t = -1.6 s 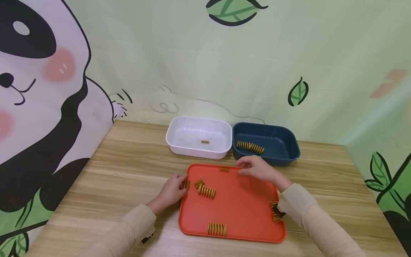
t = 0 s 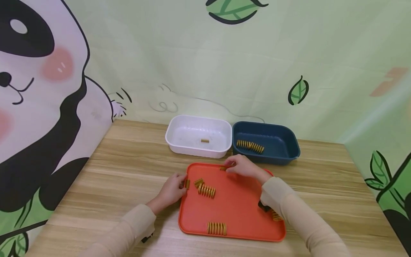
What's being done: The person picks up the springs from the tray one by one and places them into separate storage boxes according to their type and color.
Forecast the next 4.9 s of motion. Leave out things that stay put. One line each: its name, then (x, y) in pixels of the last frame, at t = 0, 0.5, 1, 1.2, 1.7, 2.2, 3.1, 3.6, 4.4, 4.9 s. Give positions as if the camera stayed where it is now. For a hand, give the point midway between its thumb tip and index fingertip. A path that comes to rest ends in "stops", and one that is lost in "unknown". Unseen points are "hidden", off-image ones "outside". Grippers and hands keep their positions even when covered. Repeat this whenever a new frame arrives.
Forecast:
small gold spring: (223, 168) (223, 169) (224, 170) (224, 170) (223, 172) (223, 172) (223, 161) (218, 153) (217, 145) (214, 141)
right hand: (221, 165) (220, 166) (219, 167) (220, 167) (221, 169) (221, 169) (219, 160) (217, 152) (216, 145) (213, 142)

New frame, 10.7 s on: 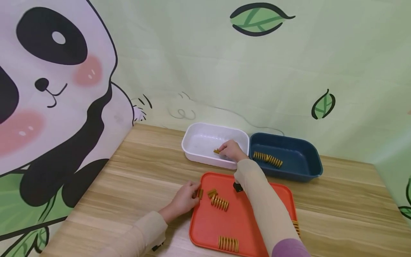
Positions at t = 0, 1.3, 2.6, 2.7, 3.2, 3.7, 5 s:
right hand: (215, 151) (216, 146) (223, 148) (223, 148) (226, 151) (228, 156) (237, 171)

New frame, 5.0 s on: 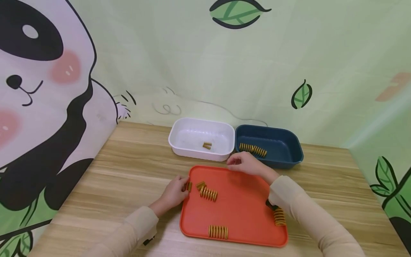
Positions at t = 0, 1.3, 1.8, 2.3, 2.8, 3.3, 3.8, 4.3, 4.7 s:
right hand: (224, 163) (234, 175) (241, 179) (247, 183) (250, 187) (258, 190) (264, 194) (268, 198) (268, 200)

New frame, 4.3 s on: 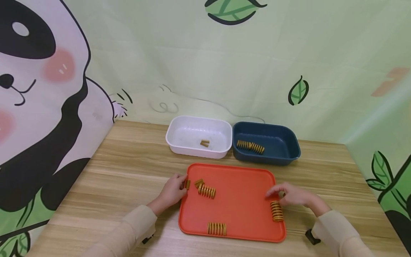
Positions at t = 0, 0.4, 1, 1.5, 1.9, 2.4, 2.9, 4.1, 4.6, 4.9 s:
large gold spring: (276, 211) (276, 210) (271, 211) (269, 210) (267, 209) (264, 205) (265, 205) (263, 204) (261, 200) (262, 194)
right hand: (266, 195) (266, 197) (258, 193) (259, 197) (260, 196) (254, 190) (256, 196) (256, 198) (255, 194) (256, 189)

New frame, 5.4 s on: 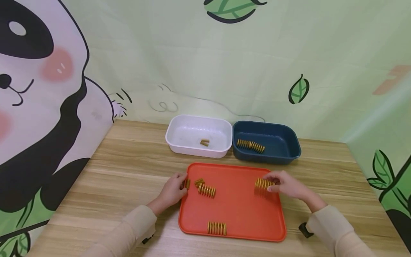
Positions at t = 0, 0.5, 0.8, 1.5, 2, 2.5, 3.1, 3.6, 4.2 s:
large gold spring: (265, 184) (266, 178) (266, 173) (265, 163) (263, 156) (261, 150) (259, 147) (258, 145) (256, 144)
right hand: (257, 180) (259, 175) (260, 170) (259, 160) (258, 154) (256, 149) (254, 145) (252, 143) (249, 142)

